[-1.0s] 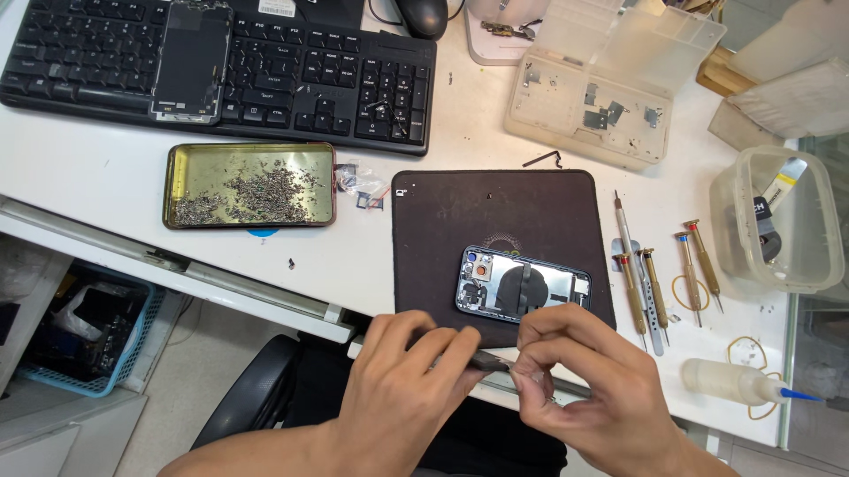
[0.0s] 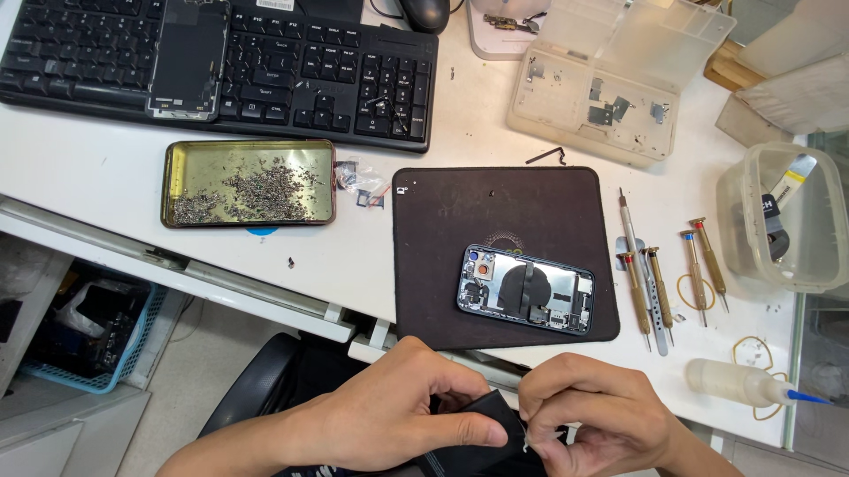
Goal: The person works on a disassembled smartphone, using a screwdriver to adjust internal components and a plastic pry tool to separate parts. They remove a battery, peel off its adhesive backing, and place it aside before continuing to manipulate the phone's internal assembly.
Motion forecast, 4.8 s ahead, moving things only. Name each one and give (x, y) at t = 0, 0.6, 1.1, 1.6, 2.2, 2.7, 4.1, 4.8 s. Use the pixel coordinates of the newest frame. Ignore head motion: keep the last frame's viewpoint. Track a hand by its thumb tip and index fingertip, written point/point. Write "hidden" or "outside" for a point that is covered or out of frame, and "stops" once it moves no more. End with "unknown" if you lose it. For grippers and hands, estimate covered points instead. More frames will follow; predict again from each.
flat black phone battery: (480, 435) (487, 444) (461, 386) (230, 235) (103, 168) (129, 173) (175, 180) (175, 180)
small metallic flex connector: (528, 443) (539, 463) (552, 391) (561, 363) (565, 321) (551, 310) hidden hidden
left hand: (498, 442)/(463, 435) (501, 459)/(468, 444) (482, 387)/(472, 383) (244, 213)/(229, 184) (109, 155)/(94, 132) (136, 169)/(123, 147) (475, 326)/(490, 242) (477, 326)/(492, 244)
right hand: (528, 436)/(538, 427) (561, 466)/(575, 461) (557, 403)/(559, 381) (562, 359)/(565, 348) (582, 324)/(579, 314) (580, 311)/(566, 295) (512, 288)/(502, 263) (509, 300)/(506, 275)

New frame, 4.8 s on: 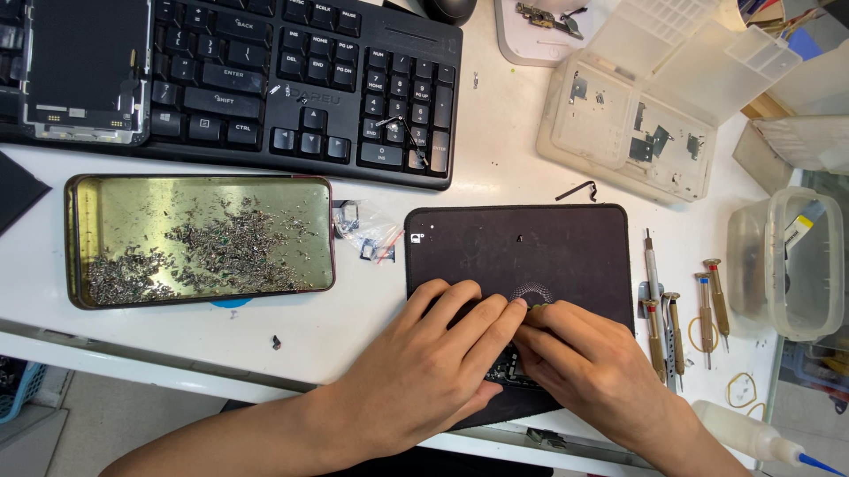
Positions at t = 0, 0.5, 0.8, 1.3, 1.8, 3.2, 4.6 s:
right hand: (520, 356)/(521, 331) (520, 360)/(520, 336) (522, 352)/(524, 335) (520, 359)/(520, 333) (524, 360)/(522, 339) (535, 357)/(533, 340) (537, 353)/(533, 331)

